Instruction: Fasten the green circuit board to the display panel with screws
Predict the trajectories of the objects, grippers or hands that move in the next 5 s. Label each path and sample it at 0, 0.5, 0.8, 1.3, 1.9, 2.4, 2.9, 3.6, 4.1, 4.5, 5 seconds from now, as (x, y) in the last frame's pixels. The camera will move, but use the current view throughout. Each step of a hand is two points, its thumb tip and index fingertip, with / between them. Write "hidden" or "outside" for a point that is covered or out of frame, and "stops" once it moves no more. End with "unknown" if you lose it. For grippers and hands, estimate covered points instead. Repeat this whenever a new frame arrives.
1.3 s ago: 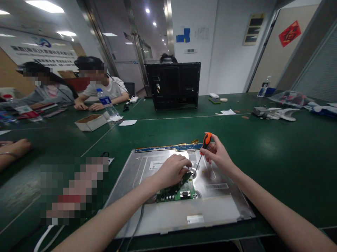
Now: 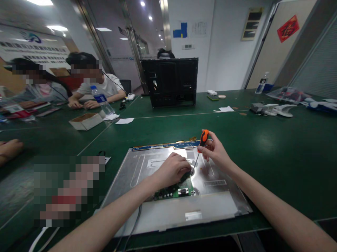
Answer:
orange and black screwdriver: (202, 144) (203, 143) (203, 142) (204, 143) (201, 148) (200, 149) (198, 151) (199, 152) (199, 152) (198, 152) (195, 152)
right hand: (198, 148)/(201, 134) (198, 147)/(203, 132) (198, 146)/(204, 131) (198, 148)/(206, 128) (197, 155)/(204, 130) (197, 156)/(203, 131) (196, 158)/(201, 134) stops

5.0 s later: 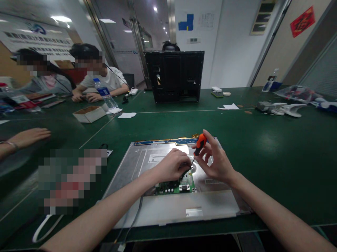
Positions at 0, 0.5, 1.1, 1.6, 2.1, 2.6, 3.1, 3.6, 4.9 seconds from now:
right hand: (197, 157)/(203, 131) (190, 157)/(193, 134) (188, 153)/(199, 131) (191, 155)/(198, 133) (191, 157)/(199, 134) (193, 156)/(199, 134) (192, 156)/(201, 134) (191, 157)/(199, 136) (194, 156)/(200, 135)

